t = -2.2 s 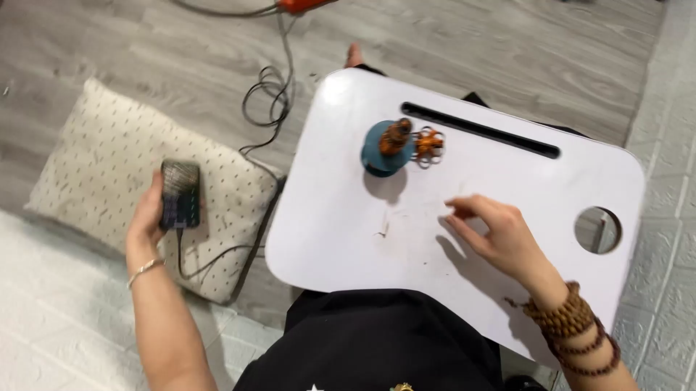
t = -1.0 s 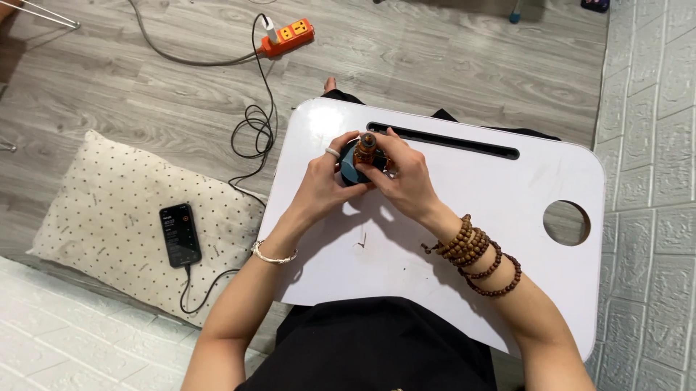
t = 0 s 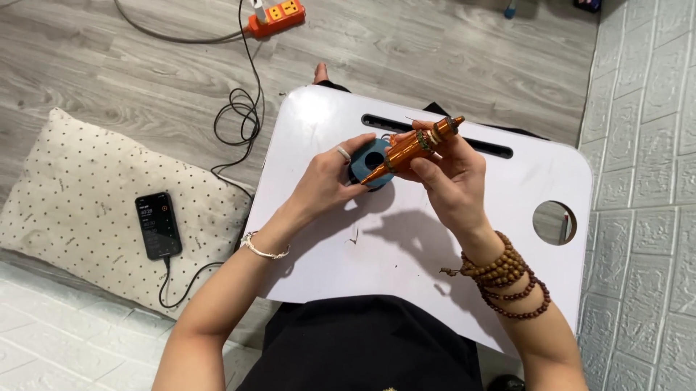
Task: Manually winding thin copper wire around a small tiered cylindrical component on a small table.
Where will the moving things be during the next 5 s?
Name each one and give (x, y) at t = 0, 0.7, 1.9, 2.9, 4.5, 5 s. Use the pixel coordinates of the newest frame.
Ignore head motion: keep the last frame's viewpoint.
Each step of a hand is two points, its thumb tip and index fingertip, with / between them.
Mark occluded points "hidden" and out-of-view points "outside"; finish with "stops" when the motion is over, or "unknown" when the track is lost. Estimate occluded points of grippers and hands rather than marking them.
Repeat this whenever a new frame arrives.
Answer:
tiered copper-colored cylindrical component: (413, 148) (449, 191) (452, 187) (454, 184) (429, 198) (429, 198)
blue wire spool: (372, 164) (386, 157) (378, 148) (377, 149) (373, 154) (373, 154)
left hand: (375, 186)/(374, 134) (403, 192)/(402, 187) (410, 180)/(410, 177) (408, 183)/(407, 182) (366, 145)/(344, 173) (375, 153)/(366, 163)
right hand: (414, 158)/(415, 120) (463, 189)/(443, 154) (461, 179)/(449, 163) (457, 182)/(457, 167) (462, 176)/(460, 169) unknown

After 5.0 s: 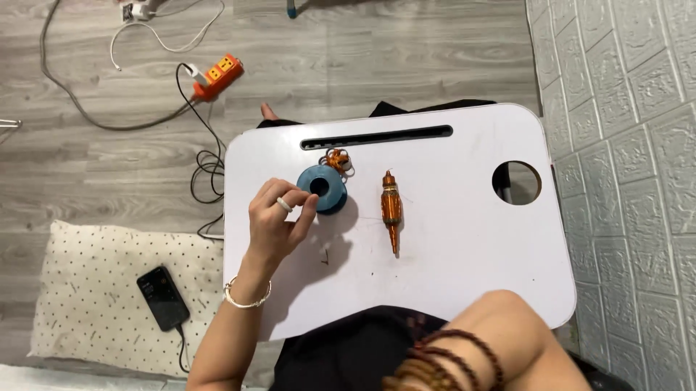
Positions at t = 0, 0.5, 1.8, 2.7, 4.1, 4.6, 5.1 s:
tiered copper-colored cylindrical component: (391, 209) (391, 209) (391, 209) (382, 215) (371, 201) (373, 205) (372, 207)
left hand: (315, 193)/(311, 204) (321, 199)/(316, 207) (370, 233)/(368, 225) (370, 231)/(379, 198) (378, 216)/(371, 188) (376, 219)/(375, 195) (376, 222)/(377, 197)

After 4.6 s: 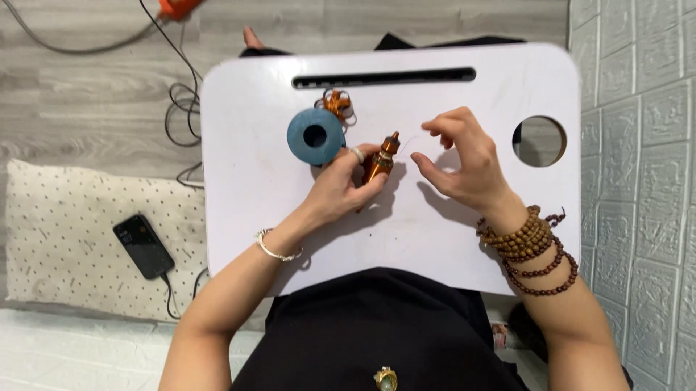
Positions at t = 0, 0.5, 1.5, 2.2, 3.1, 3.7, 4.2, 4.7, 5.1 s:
tiered copper-colored cylindrical component: (380, 165) (380, 168) (378, 167) (379, 168) (378, 179) stops
thin copper wire strand: (409, 141) (400, 157) (405, 159) (395, 163) (401, 175) (393, 164) (392, 167) (396, 172) (391, 170)
right hand: (415, 148)/(422, 122) (406, 153)/(402, 152) (416, 155)/(407, 134) (396, 163)/(398, 164) (411, 168)/(409, 182) (397, 174)/(396, 157) (396, 169)/(392, 167) (403, 171)/(399, 181) (396, 172)/(395, 168)

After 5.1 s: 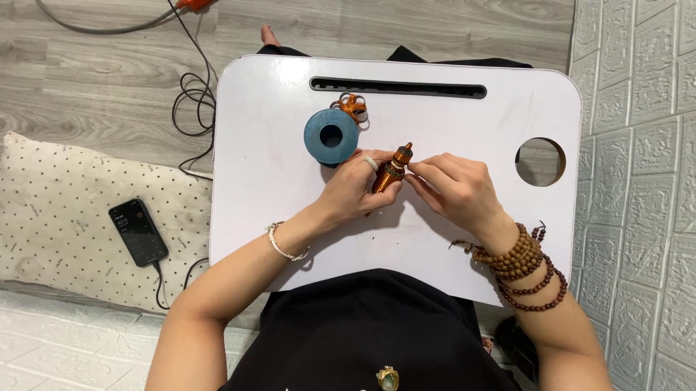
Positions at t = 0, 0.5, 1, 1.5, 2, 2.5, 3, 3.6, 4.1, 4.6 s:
thin copper wire strand: (408, 168) (412, 170) (423, 160) (416, 164) (411, 165) (410, 166) (409, 167) (407, 173) stops
right hand: (412, 171)/(412, 167) (417, 166)/(414, 172) (426, 159)/(419, 173) (428, 158)/(425, 169) (426, 171)/(418, 162) (425, 175)/(415, 166) (425, 170)/(411, 165) (412, 176)/(408, 164) (411, 173)/(410, 168) (407, 178)/(408, 169)

